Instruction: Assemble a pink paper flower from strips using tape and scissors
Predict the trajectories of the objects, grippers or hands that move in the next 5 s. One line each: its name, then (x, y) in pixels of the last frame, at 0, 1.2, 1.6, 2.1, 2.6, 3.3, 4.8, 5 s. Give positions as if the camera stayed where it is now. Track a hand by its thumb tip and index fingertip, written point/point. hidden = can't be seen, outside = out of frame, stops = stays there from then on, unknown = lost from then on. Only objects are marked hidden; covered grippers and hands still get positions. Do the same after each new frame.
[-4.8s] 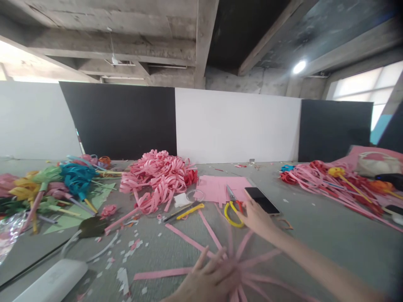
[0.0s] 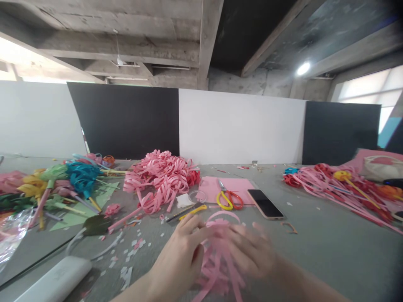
bundle of pink paper strips: (218, 252) (218, 252) (215, 265) (211, 208) (220, 210) (220, 210) (218, 219) (219, 222)
left hand: (194, 245)/(219, 239) (207, 252)/(216, 220) (206, 242)/(214, 235) (202, 184)/(208, 182) (207, 193)/(213, 190) (208, 197)/(216, 191) (211, 199)/(217, 196) (211, 199)/(218, 193)

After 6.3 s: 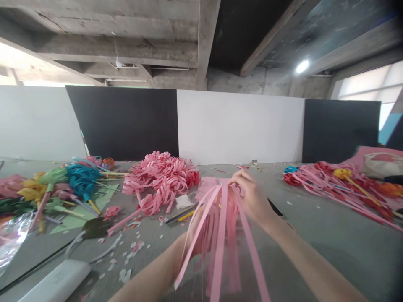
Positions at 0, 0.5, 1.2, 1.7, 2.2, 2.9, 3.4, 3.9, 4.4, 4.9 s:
bundle of pink paper strips: (222, 225) (219, 232) (217, 231) (215, 231) (213, 231) (214, 230) (215, 230) (214, 231) stops
right hand: (233, 186)/(229, 188) (233, 192)/(228, 193) (229, 201)/(224, 200) (226, 204)/(218, 199) (226, 208)/(215, 203) (227, 213)/(218, 216) (229, 214)/(223, 219) (227, 216)/(222, 219) (214, 220)/(223, 229) (214, 224)/(218, 230)

